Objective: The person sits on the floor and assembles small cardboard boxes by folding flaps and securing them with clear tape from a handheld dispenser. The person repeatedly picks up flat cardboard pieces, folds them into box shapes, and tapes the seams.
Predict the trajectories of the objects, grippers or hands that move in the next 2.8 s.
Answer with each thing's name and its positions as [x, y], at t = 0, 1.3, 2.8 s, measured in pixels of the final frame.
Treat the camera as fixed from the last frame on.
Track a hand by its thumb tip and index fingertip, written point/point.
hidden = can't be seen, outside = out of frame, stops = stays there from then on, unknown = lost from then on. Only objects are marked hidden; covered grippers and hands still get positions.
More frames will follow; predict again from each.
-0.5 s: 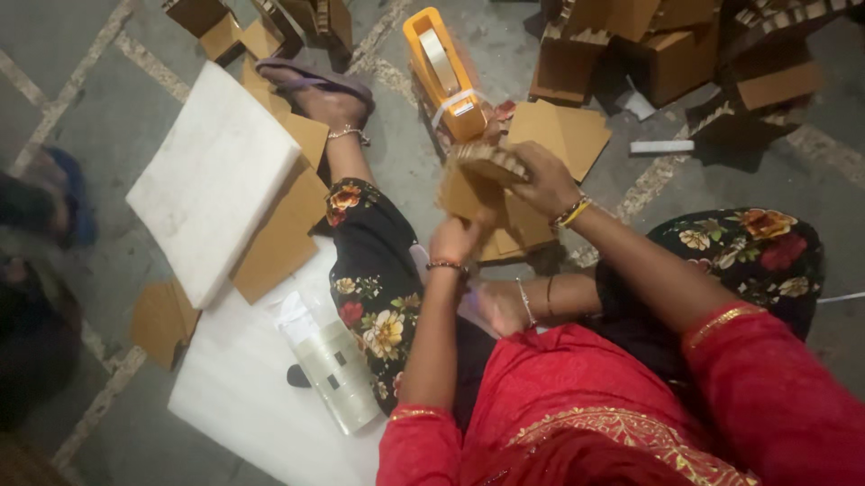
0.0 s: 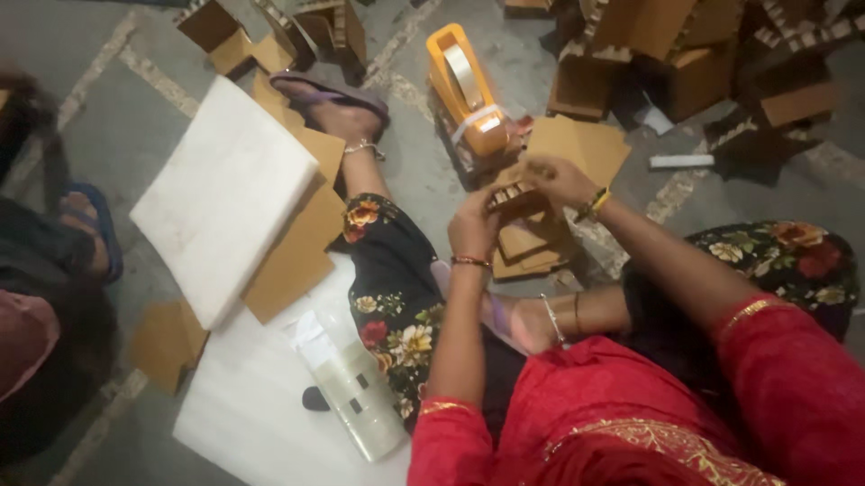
right hand: [522, 173]/[516, 160] [493, 145]/[497, 143] [480, 105]/[494, 106]

